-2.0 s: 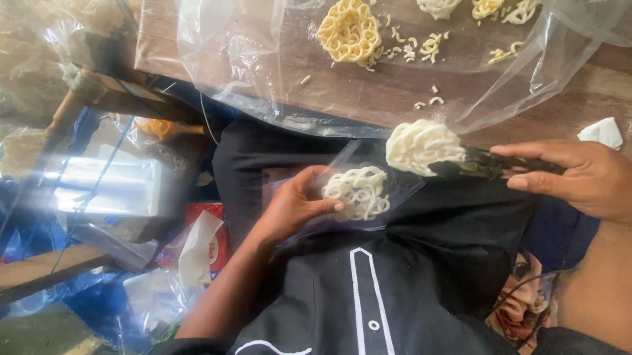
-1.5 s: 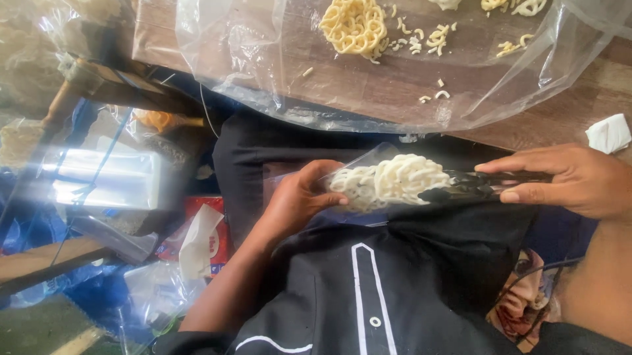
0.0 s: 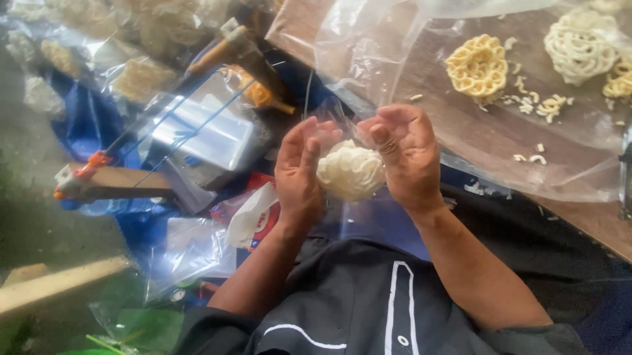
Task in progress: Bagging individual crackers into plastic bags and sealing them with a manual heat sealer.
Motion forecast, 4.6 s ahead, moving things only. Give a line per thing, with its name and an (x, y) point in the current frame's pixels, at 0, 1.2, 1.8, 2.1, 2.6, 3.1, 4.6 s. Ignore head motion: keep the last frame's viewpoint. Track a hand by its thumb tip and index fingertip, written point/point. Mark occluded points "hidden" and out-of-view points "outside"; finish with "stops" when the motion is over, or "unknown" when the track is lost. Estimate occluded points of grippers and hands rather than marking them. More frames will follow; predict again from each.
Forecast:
metal tongs: (626, 173) hidden hidden hidden hidden hidden (609, 161)
small clear bag with white cracker: (349, 158) (215, 160) (219, 144) (219, 143) (214, 144) (224, 148) hidden
round white cracker: (352, 172) (218, 164) (222, 148) (222, 146) (215, 147) (226, 153) hidden
left hand: (314, 141)/(319, 126) (178, 177)/(173, 169) (168, 162)/(159, 160) (166, 159)/(157, 159) (157, 155)/(147, 157) (161, 171)/(156, 160) (400, 208)/(408, 193)
right hand: (374, 128)/(379, 116) (227, 117)/(217, 115) (220, 91)/(231, 85) (221, 88)/(231, 81) (217, 89)/(227, 81) (227, 91)/(247, 88) (588, 186)/outside

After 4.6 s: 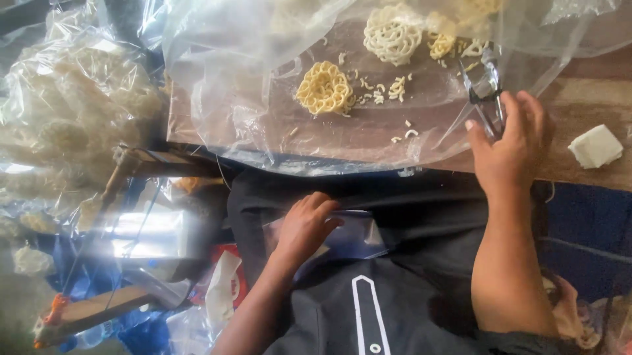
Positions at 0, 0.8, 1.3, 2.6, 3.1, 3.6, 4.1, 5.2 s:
metal tongs: (484, 91) (400, 137) (360, 90) (448, 184) (447, 188) (466, 137) (503, 16) (382, 235)
round yellow cracker: (324, 89) (324, 89) (324, 89) (389, 166) (338, 208) (342, 218) (297, 222) (321, 258)
small clear plastic bag: (341, 237) (318, 237) (334, 233) (337, 202) (355, 212) (351, 222) (324, 233) (339, 251)
left hand: (339, 218)/(338, 203) (345, 232)/(342, 229) (355, 248)/(353, 248) (333, 199)/(330, 193) (334, 224)/(344, 202) (325, 222)/(334, 207) (285, 225)/(305, 184) (323, 261)/(340, 221)
right hand: (471, 123)/(500, 93) (415, 146)/(418, 117) (375, 113)/(371, 80) (486, 202)/(461, 172) (495, 212)/(460, 173) (501, 162)/(481, 129) (506, 29)/(523, 5) (424, 250)/(396, 221)

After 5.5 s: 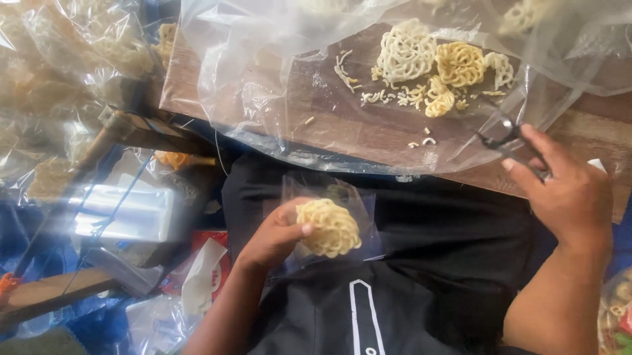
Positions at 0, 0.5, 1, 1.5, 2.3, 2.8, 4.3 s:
metal tongs: (502, 136) (484, 85) (490, 110) (485, 197) (487, 107) stops
round yellow cracker: (329, 228) (344, 219) (337, 197) (348, 190) (344, 222) (278, 227) (135, 246)
small clear plastic bag: (328, 219) (343, 216) (340, 194) (350, 189) (336, 200) (261, 212) (128, 244)
smaller yellow cracker: (459, 63) (459, 63) (437, 69) (392, 184) (321, 204) (240, 223) (104, 256)
left hand: (311, 233)/(324, 208) (329, 238)/(337, 195) (326, 219)/(331, 181) (328, 218)/(333, 174) (315, 213)/(317, 180) (239, 203)/(251, 198) (101, 273)/(92, 272)
right hand: (512, 171)/(524, 133) (487, 109)/(498, 78) (500, 132)/(511, 106) (523, 230)/(511, 189) (488, 161)/(522, 113) (266, 183)/(263, 184) (131, 208)/(125, 207)

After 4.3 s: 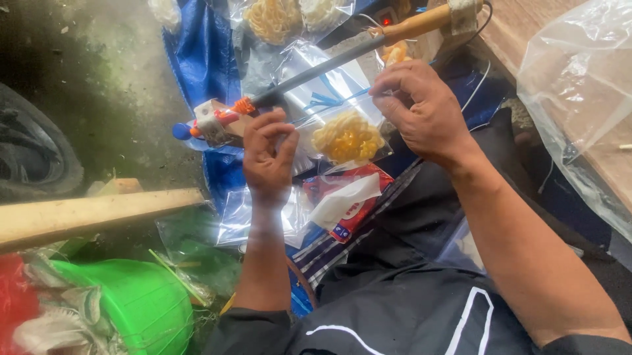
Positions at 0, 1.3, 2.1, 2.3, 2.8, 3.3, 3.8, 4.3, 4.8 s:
round yellow cracker: (348, 138) (360, 135) outside hidden hidden hidden hidden hidden hidden
small clear plastic bag: (344, 131) (353, 119) outside hidden hidden hidden hidden hidden hidden
smaller yellow cracker: (348, 136) (344, 114) outside hidden hidden hidden hidden hidden hidden
left hand: (296, 137)/(293, 130) (285, 116)/(275, 116) (313, 123)/(357, 71) (524, 167)/(554, 133) (553, 284)/(574, 265) (548, 259)/(558, 257) (558, 264)/(563, 255) (534, 271)/(534, 261) (563, 264)/(548, 260)
right hand: (379, 100)/(375, 95) (387, 67)/(400, 61) outside outside outside outside outside outside outside

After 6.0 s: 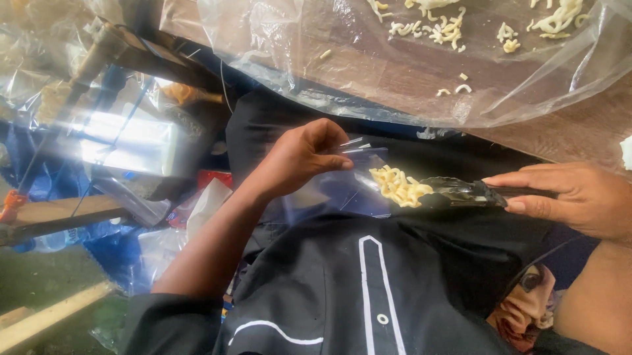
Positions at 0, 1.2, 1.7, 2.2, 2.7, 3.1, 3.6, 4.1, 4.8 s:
metal tongs: (472, 193) hidden hidden outside outside outside (596, 29) (466, 163) outside
broken yellow cracker piece: (400, 186) (353, 182) (360, 163) (366, 177) (353, 160) (352, 162) (352, 155) (369, 170) (329, 162)
small clear plastic bag: (341, 182) (358, 182) (377, 175) (388, 182) (375, 164) (376, 161) (383, 152) (391, 164) (374, 152)
small yellow cracker fragment: hidden hidden hidden hidden hidden hidden outside (410, 156) (378, 160)
large clear plastic sack: (410, 49) (410, 49) outside outside stops
left hand: (349, 167)/(348, 148) (341, 167)/(353, 154) (346, 161)/(356, 169) (355, 191)/(363, 181) (350, 175)/(356, 167) (351, 177)/(358, 166) (353, 175)/(360, 153) (361, 181)/(371, 153) (338, 177)/(349, 155)
right hand: (517, 207)/(492, 186) outside outside outside outside outside outside (509, 185)/(496, 152) outside

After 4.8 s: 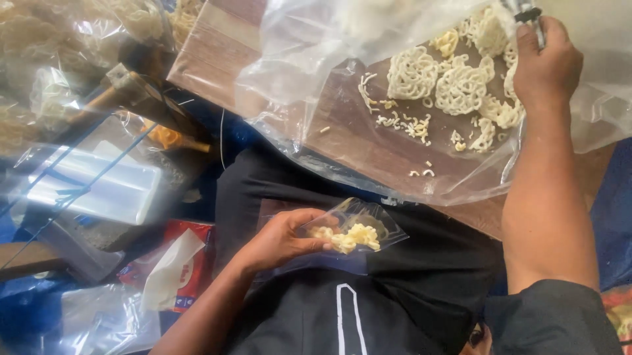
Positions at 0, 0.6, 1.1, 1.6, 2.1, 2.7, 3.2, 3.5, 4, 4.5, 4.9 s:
metal tongs: (526, 14) (441, 45) (448, 5) outside (476, 43) (508, 146) (503, 239) (476, 258) (417, 278) (485, 79) (486, 73)
broken yellow cracker piece: (334, 240) (324, 229) (318, 225) (320, 223) (322, 220) (340, 231) (357, 254) (360, 262) (319, 282) (309, 287) (296, 279)
small clear plastic bag: (360, 227) (351, 217) (333, 214) (337, 212) (340, 212) (359, 225) (380, 243) (390, 251) (357, 269) (354, 273) (340, 260)
small yellow cracker fragment: (364, 236) (354, 222) (344, 215) (346, 212) (348, 210) (368, 221) (386, 250) hidden hidden hidden hidden
round yellow cracker: hidden hidden hidden hidden hidden (451, 120) (421, 216) (395, 251) (360, 272) (351, 281) (340, 268)
large clear plastic sack: (430, 84) (421, 77) (429, 73) (424, 75) (417, 74) (421, 132) stops
left hand: (328, 248)/(336, 226) (321, 236)/(329, 218) (313, 231)/(318, 215) (318, 229)/(321, 215) (318, 228)/(323, 210) (336, 244)/(343, 212) (352, 265)/(364, 228) (359, 272)/(368, 233) (348, 270)/(357, 247) (331, 264)/(339, 256) (318, 255)/(327, 249)
right hand: (522, 36)/(538, 26) (452, 43)/(457, 50) outside outside outside (541, 173)/(532, 154) (543, 268)/(524, 239) (520, 281)/(493, 252) (458, 289)/(432, 264) (497, 100)/(504, 85) (501, 83)/(512, 68)

